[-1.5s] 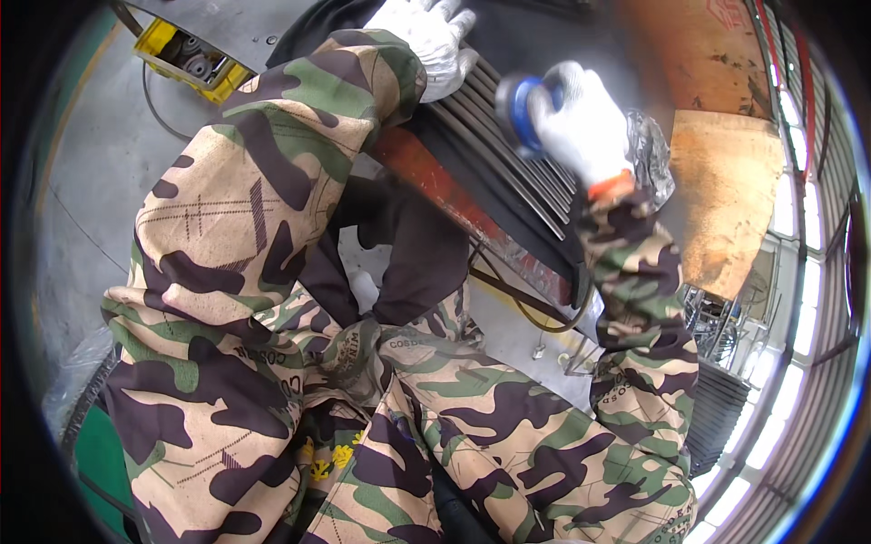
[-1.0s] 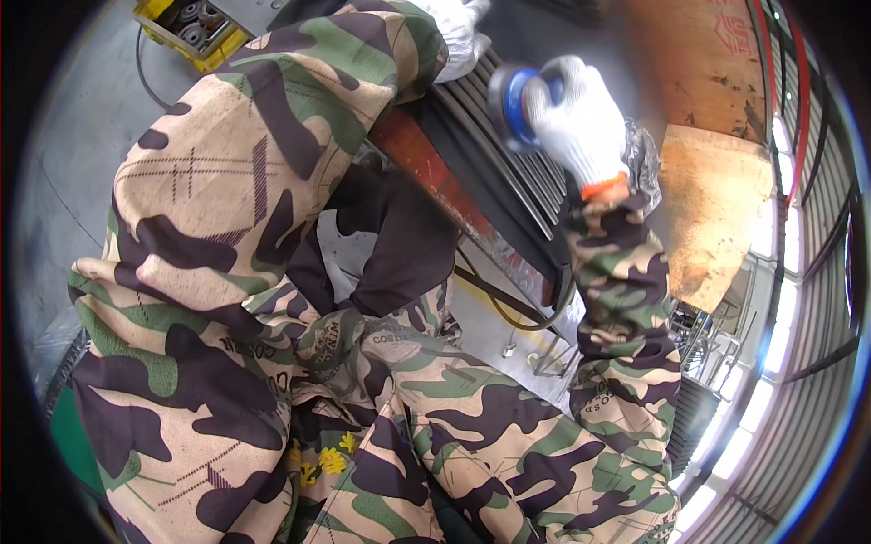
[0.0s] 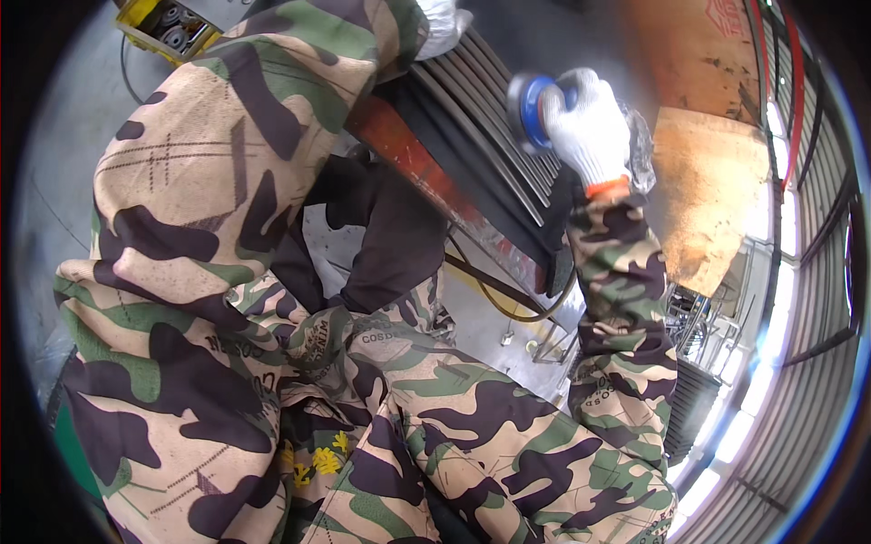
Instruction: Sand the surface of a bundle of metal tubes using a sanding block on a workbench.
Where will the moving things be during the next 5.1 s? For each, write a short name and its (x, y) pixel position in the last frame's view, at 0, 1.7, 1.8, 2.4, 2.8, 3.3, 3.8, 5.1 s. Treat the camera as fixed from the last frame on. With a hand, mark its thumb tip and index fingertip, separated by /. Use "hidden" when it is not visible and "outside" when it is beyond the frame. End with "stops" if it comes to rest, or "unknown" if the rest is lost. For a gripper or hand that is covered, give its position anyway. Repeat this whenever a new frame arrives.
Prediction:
blue pneumatic orbital sander: (540, 112) (515, 99) (517, 96) (519, 81) (513, 81) (529, 104) (538, 144) (505, 88)
bundle of metal tubes: (476, 98) (463, 86) (463, 83) (472, 86) (465, 89) (465, 86) (464, 86) (457, 83)
left hand: (461, 13)/outside (472, 3)/outside (469, 8)/outside (470, 2)/outside (471, 4)/outside outside outside outside
right hand: (550, 93)/(561, 85) (538, 82)/(556, 73) (535, 77)/(552, 69) (528, 51)/(543, 45) (531, 42)/(549, 44) (555, 79)/(569, 75) (557, 118)/(568, 112) (521, 58)/(537, 50)

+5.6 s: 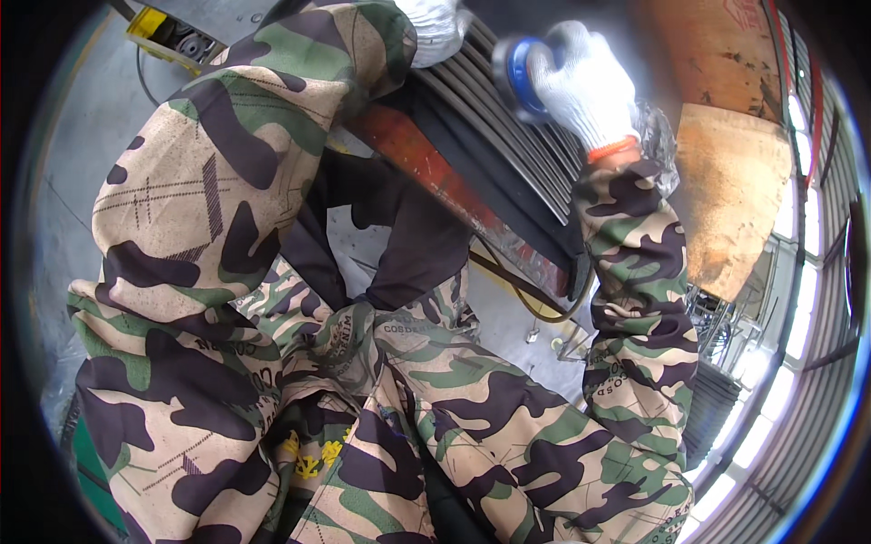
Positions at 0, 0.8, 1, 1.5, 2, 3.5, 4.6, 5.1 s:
blue pneumatic orbital sander: (524, 78) (519, 60) (515, 65) (514, 73) (522, 66) (581, 160) (524, 102) (518, 107)
bundle of metal tubes: (479, 92) (480, 92) (478, 90) (479, 94) (481, 97) (470, 101) (452, 90) (450, 90)
left hand: (463, 6)/outside (466, 1)/outside (454, 0)/outside outside (453, 4)/outside (428, 7)/outside (443, 20)/outside (445, 20)/(445, 4)
right hand: (535, 42)/(554, 31) (534, 30)/(551, 23) (533, 29)/(553, 27) (530, 32)/(549, 29) (538, 30)/(558, 30) (595, 147)/(605, 145) (541, 79)/(553, 76) (536, 90)/(548, 84)

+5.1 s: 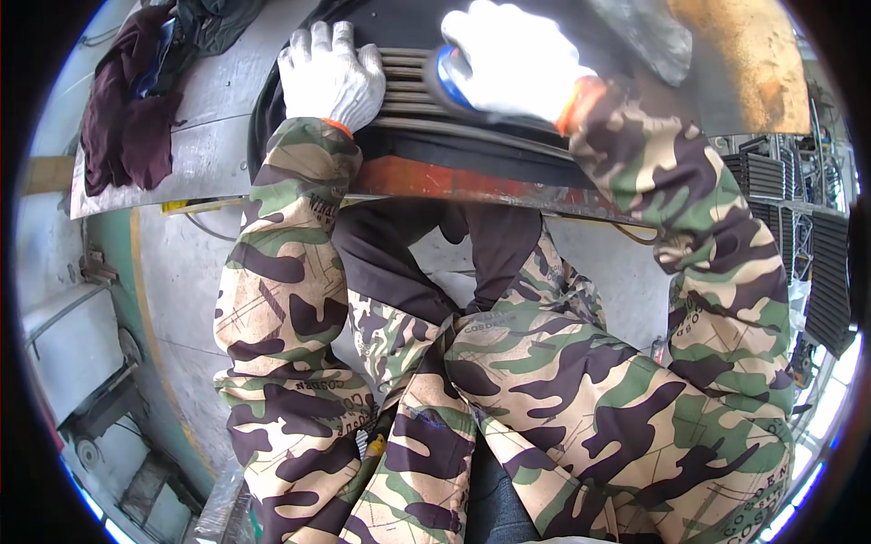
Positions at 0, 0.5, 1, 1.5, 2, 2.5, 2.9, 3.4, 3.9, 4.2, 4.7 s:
blue pneumatic orbital sander: (456, 76) (458, 60) (476, 57) (491, 54) (621, 61) (613, 53) stops
bundle of metal tubes: (415, 92) (433, 100) (388, 110) (431, 103) (443, 102) (429, 91) (402, 85) (415, 79) (413, 63) (407, 76) (415, 93)
left hand: (360, 49)/(352, 36) (365, 43)/(353, 19) (329, 53)/(317, 28) (335, 57)/(325, 32) (337, 61)/(327, 38) (341, 50)/(328, 29) (347, 113)/(347, 38) (346, 110)/(343, 35) (337, 114)/(326, 62) (374, 97)/(369, 54) (377, 114)/(366, 86)
right hand: (457, 52)/(467, 36) (445, 31)/(445, 22) (419, 60)/(421, 36) (508, 22)/(513, 14) (618, 34)/(626, 24) (541, 91)/(549, 37) (459, 78)/(484, 69) (453, 118)/(462, 75) (412, 117)/(420, 95) (435, 85)/(437, 74) (467, 113)/(462, 101)

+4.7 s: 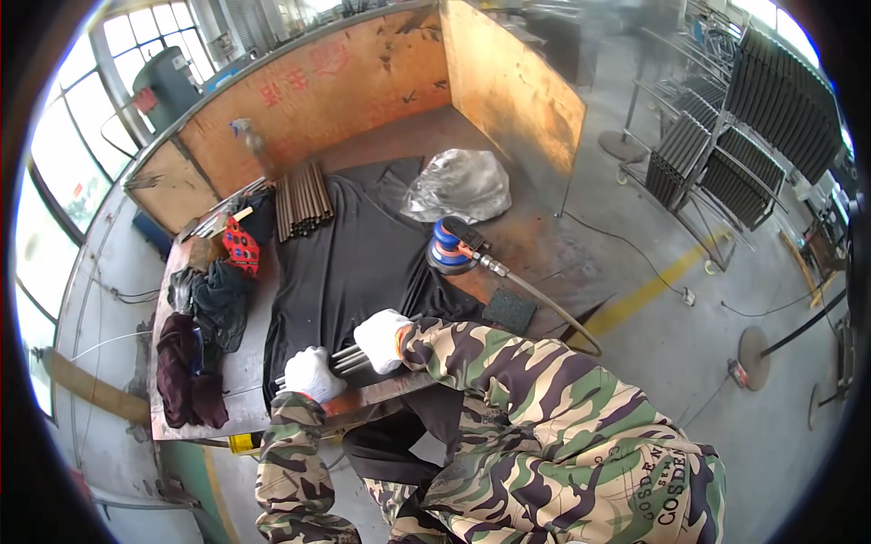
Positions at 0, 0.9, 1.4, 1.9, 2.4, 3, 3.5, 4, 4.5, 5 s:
bundle of metal tubes: (351, 359) (366, 379) (360, 299) (420, 310) (331, 217) (353, 244) (356, 333) (349, 341) stops
left hand: (338, 379)/(325, 364) (344, 403)/(338, 388) (298, 365)/(268, 339) (308, 407)/(274, 381) (314, 412)/(276, 382) (317, 400)/(273, 370) (306, 388)/(298, 361) (277, 380)/(277, 358) (318, 371)/(275, 335) (324, 373)/(275, 338)
right hand: (383, 359)/(380, 352) (386, 370)/(375, 355) (410, 320)/(410, 302) (460, 326)/(457, 308) (326, 264)/(321, 243) (344, 295)/(342, 277) (319, 352)/(312, 351) (339, 379)/(331, 358) (391, 326)/(378, 278) (394, 278)/(386, 241)

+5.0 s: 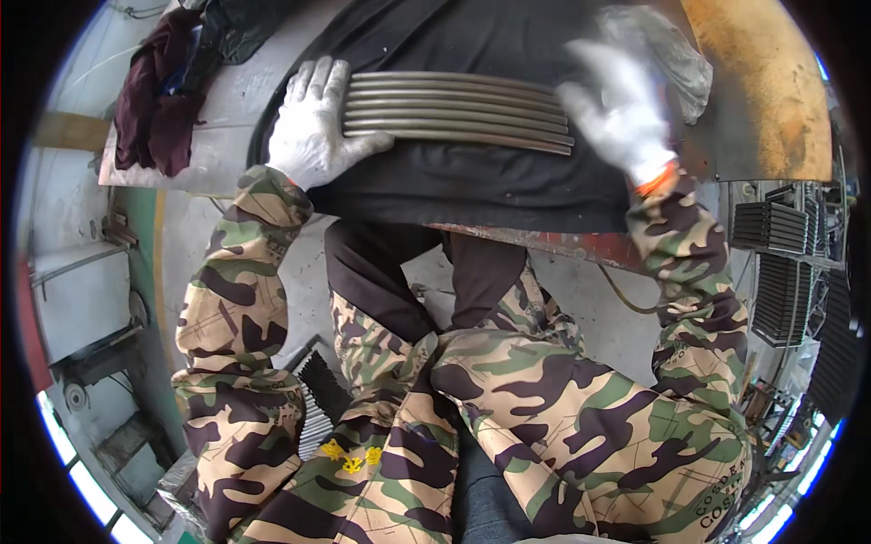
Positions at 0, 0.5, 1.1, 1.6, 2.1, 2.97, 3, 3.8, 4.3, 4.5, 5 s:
blue pneumatic orbital sander: (659, 103) (652, 102) (554, 123) (534, 115) (537, 108) (507, 106) (501, 105) (482, 120) (499, 104) (506, 114) (528, 130)
bundle of metal tubes: (438, 109) (452, 110) (458, 106) (451, 104) (442, 108) (446, 108) (444, 108) (444, 104) (449, 104) (446, 113) (453, 102)
left hand: (385, 133)/(343, 59) (385, 104)/(359, 62) (401, 85)/(374, 51) (403, 80)/(374, 47) (393, 90)/(363, 55) (404, 93)/(368, 57) (403, 94)/(368, 59) (414, 80)/(381, 50) (408, 73)/(373, 48) stops
right hand: (571, 90)/(586, 48) (654, 80)/(673, 69) (554, 102)/(566, 75) (541, 94)/(552, 71) (543, 90)/(552, 70) (513, 90)/(520, 69) (508, 88)/(517, 67) (494, 90)/(504, 69) (505, 80)/(515, 60) (520, 84)/(530, 65) (537, 101)/(544, 79)

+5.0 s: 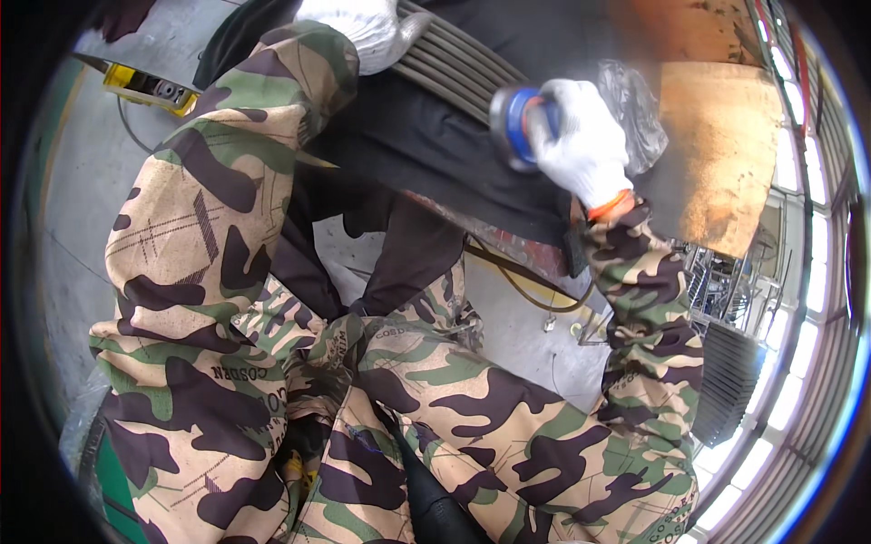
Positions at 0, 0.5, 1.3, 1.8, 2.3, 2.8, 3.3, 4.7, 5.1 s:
blue pneumatic orbital sander: (524, 126) (550, 106) (522, 122) (506, 89) (473, 72) (491, 92) (526, 94) (557, 111) (529, 94)
bundle of metal tubes: (449, 65) (454, 61) (433, 67) (421, 58) (418, 52) (428, 57) (426, 51) (449, 50) (441, 49)
left hand: (419, 11)/outside (417, 10)/outside (383, 25)/outside (376, 18)/outside (397, 16)/outside (393, 6)/outside outside (445, 3)/outside outside
right hand: (537, 102)/(551, 86) (559, 94)/(575, 80) (539, 108)/(548, 94) (518, 71)/(528, 60) (486, 48)/(497, 32) (503, 70)/(514, 52) (543, 81)/(556, 78) (573, 86)/(587, 81) (556, 71)/(566, 68)

